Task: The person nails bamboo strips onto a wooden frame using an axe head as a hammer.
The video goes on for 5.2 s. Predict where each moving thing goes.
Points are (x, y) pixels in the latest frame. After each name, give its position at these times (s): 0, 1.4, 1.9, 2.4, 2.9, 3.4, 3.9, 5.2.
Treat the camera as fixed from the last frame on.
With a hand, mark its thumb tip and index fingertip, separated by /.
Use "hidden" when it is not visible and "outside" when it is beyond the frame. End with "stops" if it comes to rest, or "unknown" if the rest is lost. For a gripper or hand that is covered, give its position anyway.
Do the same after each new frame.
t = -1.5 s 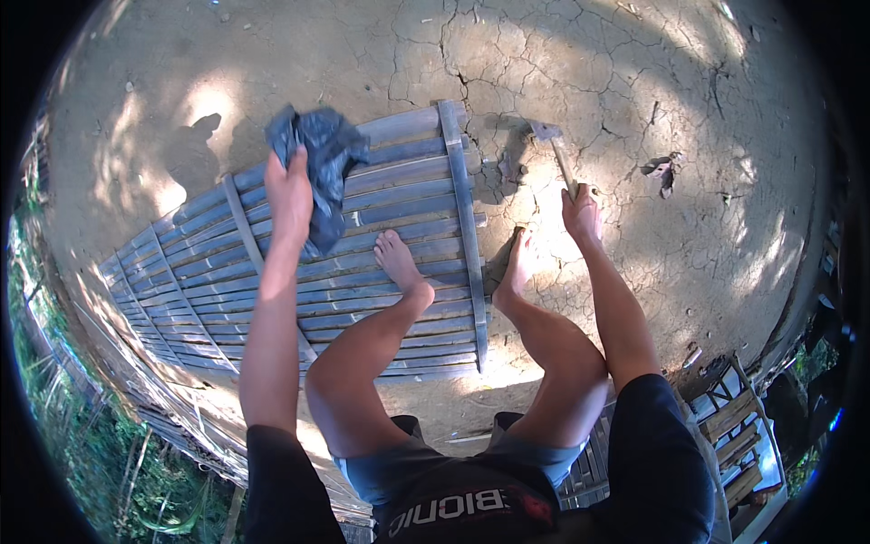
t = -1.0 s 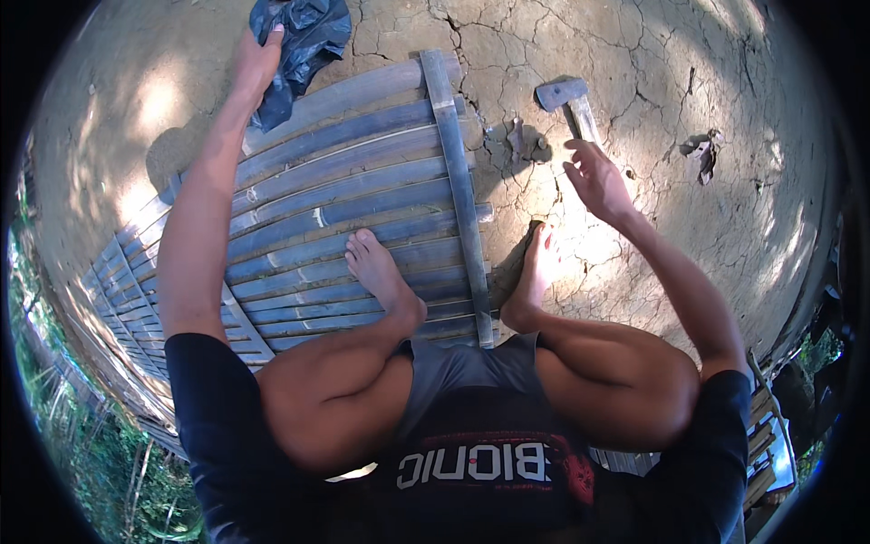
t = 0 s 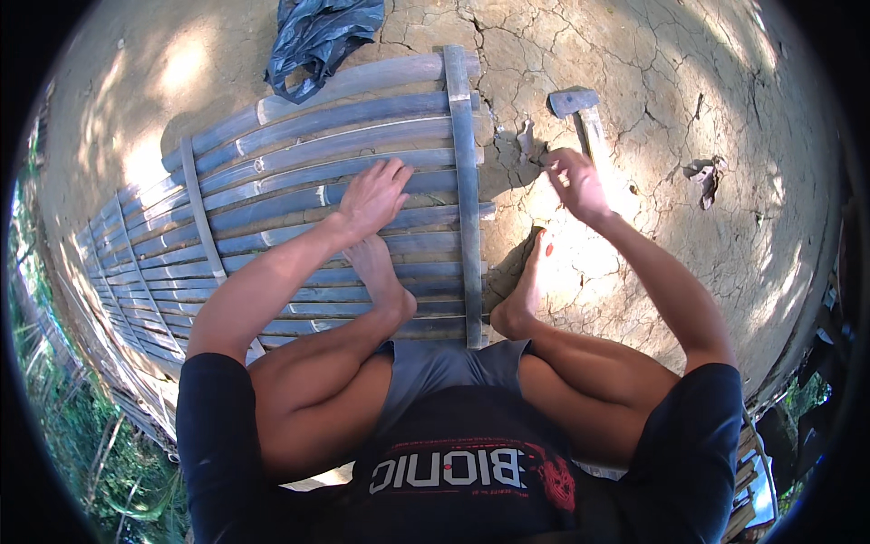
left hand: (403, 198)/(409, 172) (413, 196)/(413, 174) (408, 196)/(409, 171) (403, 171)/(405, 152) (411, 133)/(408, 116) (440, 84)/(433, 57) (439, 88)/(434, 56) (447, 57)/(443, 41)
right hand: (550, 170)/(551, 163) (494, 193)/(491, 167) (489, 186)/(488, 162) (483, 168)/(477, 146) (487, 158)/(495, 147) (495, 77)/(495, 52) (487, 81)/(482, 49) (470, 174)/(495, 157)

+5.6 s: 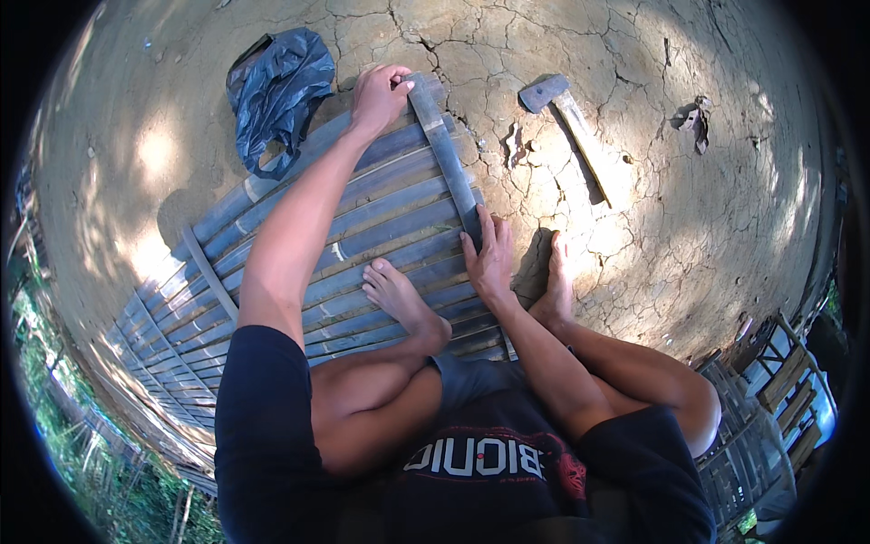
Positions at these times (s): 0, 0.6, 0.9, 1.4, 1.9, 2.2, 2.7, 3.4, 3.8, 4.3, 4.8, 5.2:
left hand: (409, 86)/(407, 75) (408, 85)/(405, 75) (408, 84)/(403, 73) (409, 83)/(405, 72) (408, 83)/(405, 73) (408, 82)/(403, 71) (407, 81)/(402, 71) (408, 84)/(404, 73) (420, 95)/(406, 71) (447, 135)/(418, 53) (457, 132)/(426, 55) (402, 91)/(390, 56)
right hand: (465, 236)/(482, 206) (463, 237)/(477, 208) (463, 236)/(477, 207) (461, 236)/(476, 208) (464, 255)/(506, 220) (465, 249)/(501, 220) (466, 246)/(495, 223) (479, 262)/(493, 256) (479, 263)/(495, 259) (489, 267)/(509, 259) (467, 20)/(503, 34) (503, 84)/(515, 103)

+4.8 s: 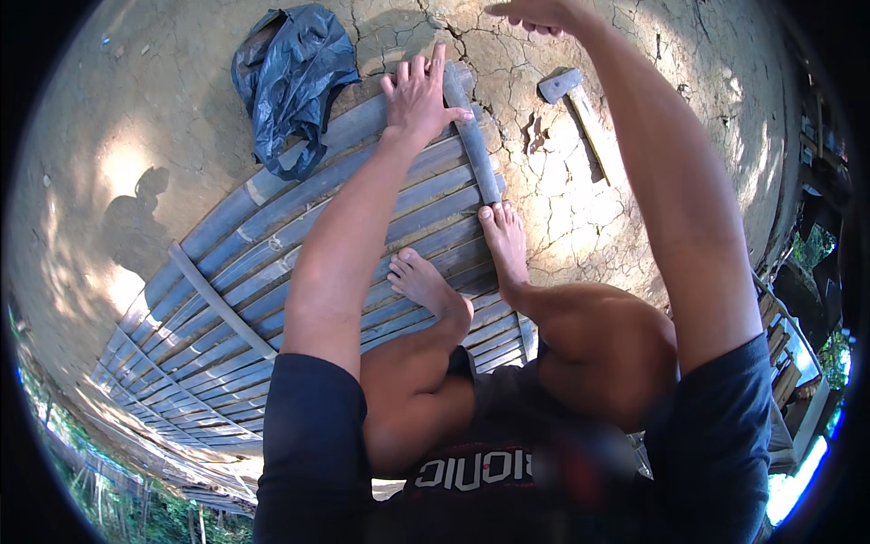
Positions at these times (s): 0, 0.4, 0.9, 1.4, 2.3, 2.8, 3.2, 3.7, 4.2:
dark plastic bag of nails: (292, 79) (292, 79) (292, 79) (292, 79) (299, 56) (322, 38) stops
small metal nail: hidden hidden hidden hidden hidden hidden hidden (276, 39) (404, 59)
left hand: (470, 119)/(440, 42) (416, 78)/(399, 40) (413, 117)/(416, 89) (273, 118)/(218, 112) (228, 94)/(214, 90) (291, 50)/(289, 38) (276, 38)/(267, 48) (274, 38)/(272, 48) (377, 47)/(393, 58)
right hand: (488, 11)/(517, 25) (521, 76)/(527, 92) (467, 142)/(463, 103) (453, 124)/(447, 87) outside outside (559, 32)/(549, 35) (463, 116)/(460, 113) (436, 55)/(420, 53)

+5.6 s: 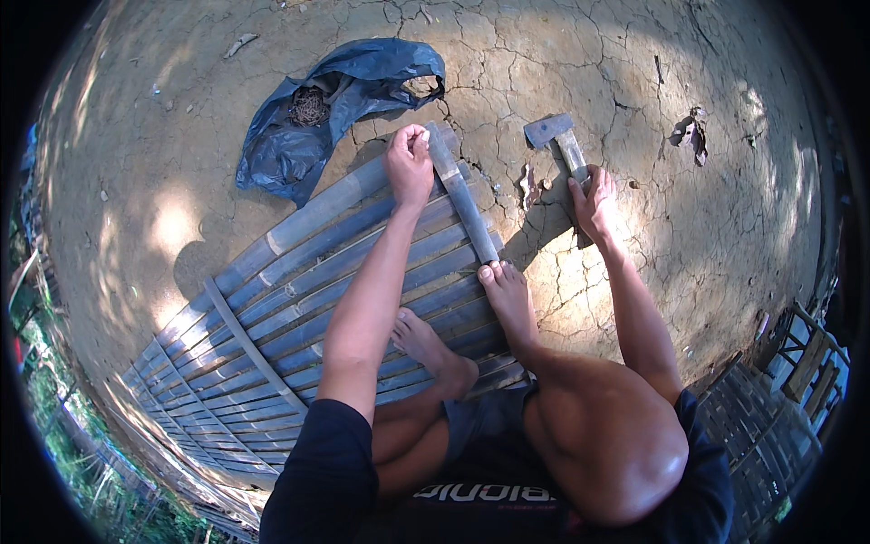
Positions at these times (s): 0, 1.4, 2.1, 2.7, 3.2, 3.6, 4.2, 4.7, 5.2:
small axe with wooden handle: (575, 163) (518, 171) (496, 154) (483, 146) (479, 146) (474, 144) (472, 145) (473, 148) (538, 136)
left hand: (424, 133)/(422, 131) (432, 135)/(428, 128) (427, 143)/(426, 137) (424, 144)/(422, 135) (427, 144)/(425, 137) (430, 141)/(427, 139) (431, 141)/(429, 139) (430, 143)/(428, 138) (436, 155)/(417, 147)
right hand: (573, 182)/(587, 170) (519, 186)/(526, 182) (501, 171)/(506, 165) (492, 163)/(493, 155) (492, 164)/(494, 152) (490, 162)/(489, 145) (487, 163)/(489, 148) (488, 166)/(489, 152) (545, 157)/(551, 140)

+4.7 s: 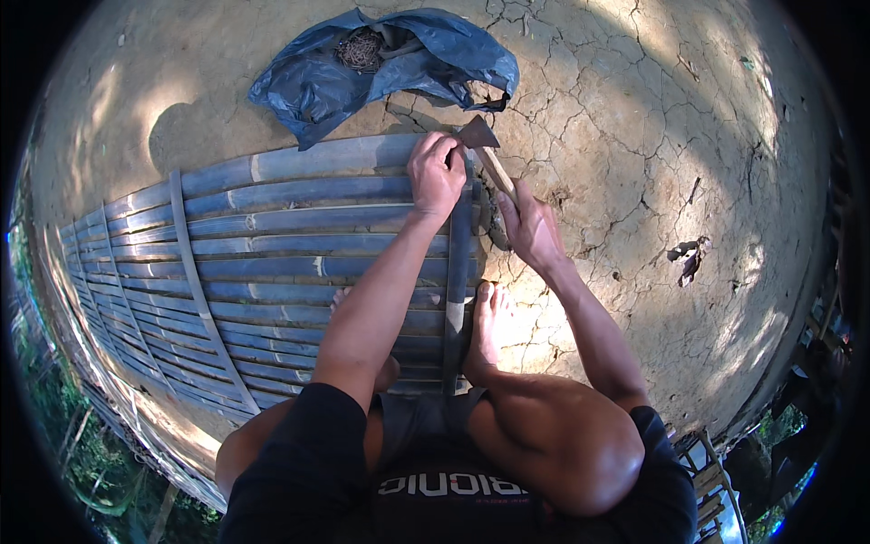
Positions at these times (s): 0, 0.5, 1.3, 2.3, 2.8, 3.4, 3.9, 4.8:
small axe with wooden handle: (498, 174) (558, 190) (522, 189) (508, 169) (512, 166) (512, 166) (501, 168) (506, 176)
left hand: (458, 145)/(459, 140) (458, 160)/(445, 143) (466, 228)/(449, 221) (472, 225)/(391, 204) (474, 225)/(395, 200) (476, 227)/(396, 200) (474, 225)/(394, 198) (469, 227)/(391, 199)
right hand: (501, 197)/(508, 183) (554, 212)/(567, 199) (518, 198)/(516, 200) (512, 193)/(516, 170) (513, 191)/(518, 161) (515, 188)/(518, 162) (514, 194)/(515, 166) (522, 195)/(507, 159)

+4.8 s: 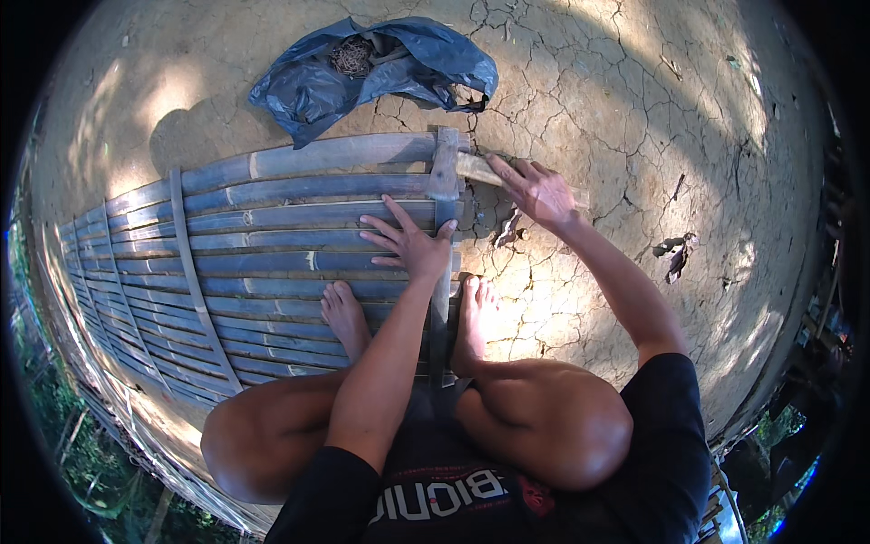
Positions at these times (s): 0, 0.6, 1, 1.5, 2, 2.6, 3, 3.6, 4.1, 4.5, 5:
small axe with wooden handle: (489, 174) (491, 163) (554, 172) (575, 174) stops
right hand: (506, 193)/(491, 158) (499, 186)/(496, 158) (550, 186)/(564, 169) (471, 163)/(466, 127) (471, 164)/(464, 131) (469, 166)/(464, 133) (470, 161)/(472, 130) (433, 199)/(462, 192) (437, 199)/(462, 189) (438, 208)/(462, 196) (561, 194)/(588, 178)

